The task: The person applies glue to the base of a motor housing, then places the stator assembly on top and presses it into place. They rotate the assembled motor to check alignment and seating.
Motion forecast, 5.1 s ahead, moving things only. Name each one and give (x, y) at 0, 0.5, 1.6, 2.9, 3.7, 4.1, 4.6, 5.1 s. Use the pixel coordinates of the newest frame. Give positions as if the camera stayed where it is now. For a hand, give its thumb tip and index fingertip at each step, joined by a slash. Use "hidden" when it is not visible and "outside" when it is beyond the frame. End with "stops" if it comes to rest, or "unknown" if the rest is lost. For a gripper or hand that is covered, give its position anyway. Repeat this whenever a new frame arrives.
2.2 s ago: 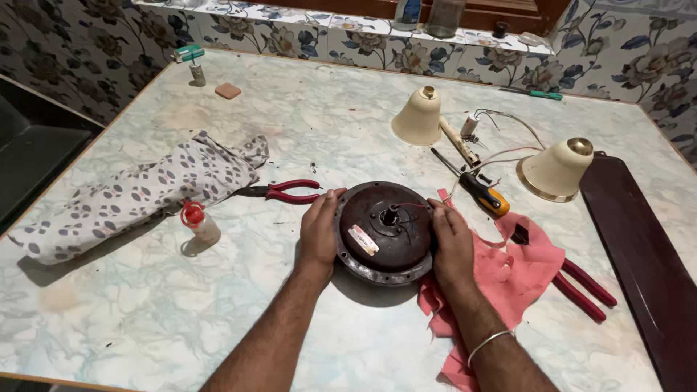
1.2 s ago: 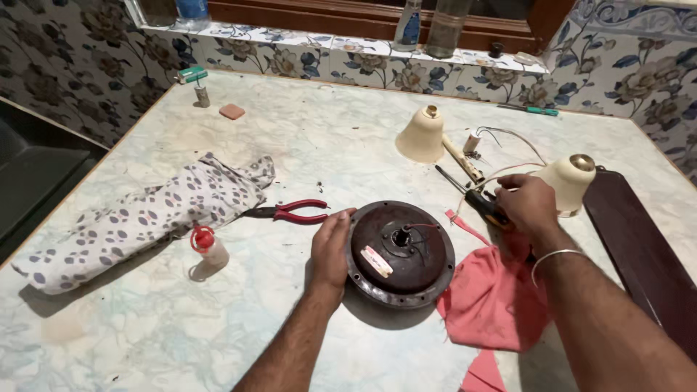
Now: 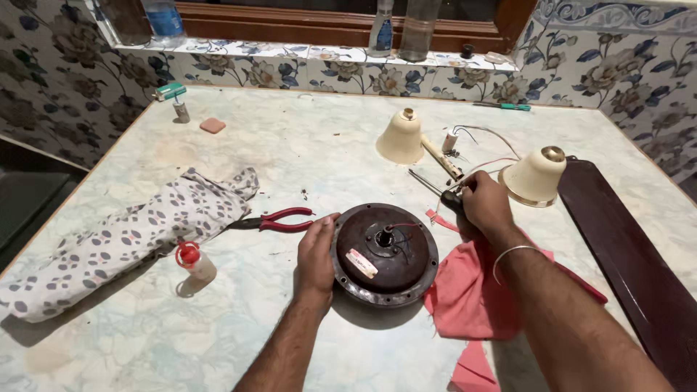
small dark screw: hidden hidden (457, 243) (453, 248) (448, 244) (450, 235) (451, 243) (438, 256)
right hand: (464, 188)/(469, 184) (471, 192)/(473, 187) (451, 248)/(455, 242) (450, 246)/(457, 245) (450, 250)/(450, 241) (453, 243)/(452, 235) (459, 242)/(458, 231) (447, 260)/(442, 246)

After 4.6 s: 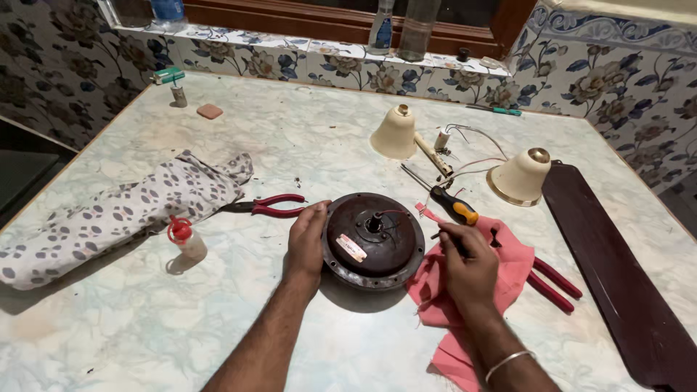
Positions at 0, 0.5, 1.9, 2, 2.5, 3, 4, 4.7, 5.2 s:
small dark screw: (436, 235) (423, 247) stops
left hand: (319, 206)/(333, 204) (329, 207)/(335, 202) stops
right hand: (443, 235)/(443, 224) (431, 251)/(427, 237) (430, 243)/(425, 242) (430, 241)/(425, 241) (425, 244)/(425, 242) (429, 249)/(426, 239) stops

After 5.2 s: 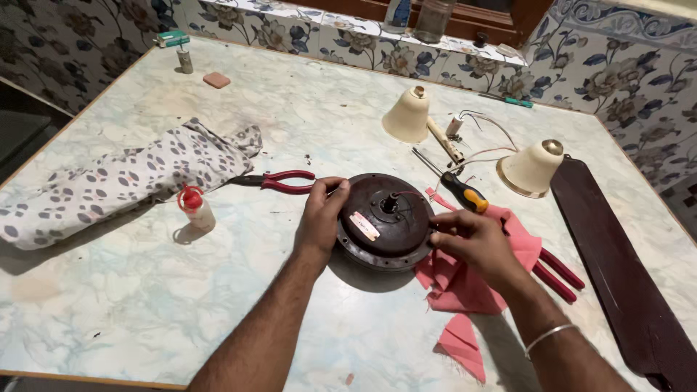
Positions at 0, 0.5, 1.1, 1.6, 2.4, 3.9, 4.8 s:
right hand: (438, 237)/(434, 229) (439, 237)/(433, 230) (437, 239)/(435, 231) (440, 237)/(435, 233) (437, 237)/(431, 232) (437, 236)/(433, 231) (488, 183)/(488, 175)

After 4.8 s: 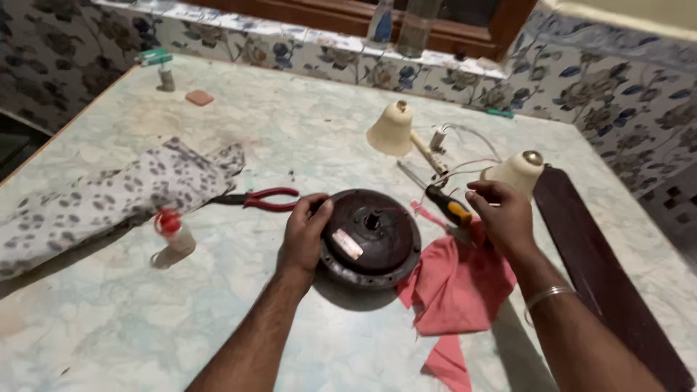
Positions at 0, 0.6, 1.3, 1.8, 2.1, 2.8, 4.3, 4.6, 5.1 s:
small dark screw: hidden hidden hidden (439, 176) (419, 221) (343, 260) (315, 263) stops
left hand: (327, 202)/(330, 197) (323, 203)/(326, 199) (322, 202)/(325, 198) (322, 204)/(324, 199) (324, 204)/(326, 199) (323, 206)/(326, 202) (308, 204)/(321, 201) stops
right hand: (469, 197)/(469, 189) (447, 189)/(438, 177) (446, 188)/(446, 185) (446, 180)/(445, 177) (428, 226)/(421, 224) (351, 268)/(354, 245) (325, 269)/(316, 260) (323, 271)/(312, 261) (318, 271)/(320, 259)

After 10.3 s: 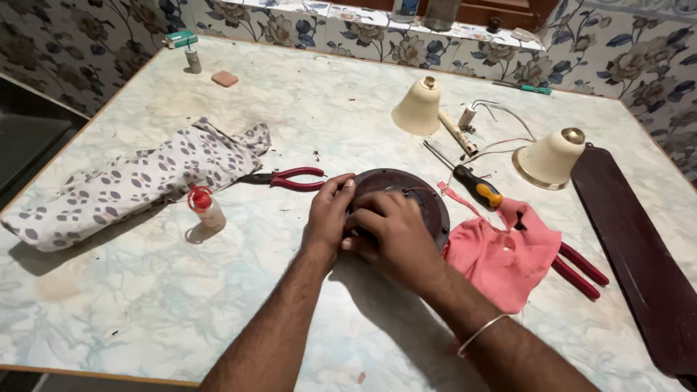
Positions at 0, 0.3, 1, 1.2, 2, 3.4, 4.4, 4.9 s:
left hand: (349, 182)/(355, 177) (348, 183)/(353, 177) (347, 183)/(354, 178) (348, 184)/(355, 178) (350, 182)/(359, 177) (349, 185)/(351, 182) (347, 191)/(343, 187) (347, 183)/(344, 189)
right hand: (348, 245)/(352, 228) (355, 244)/(353, 233) (357, 246)/(352, 236) (350, 244)/(351, 234) (437, 183)/(421, 186) (435, 188)/(420, 187) (428, 179)/(424, 186) (362, 262)/(354, 242)

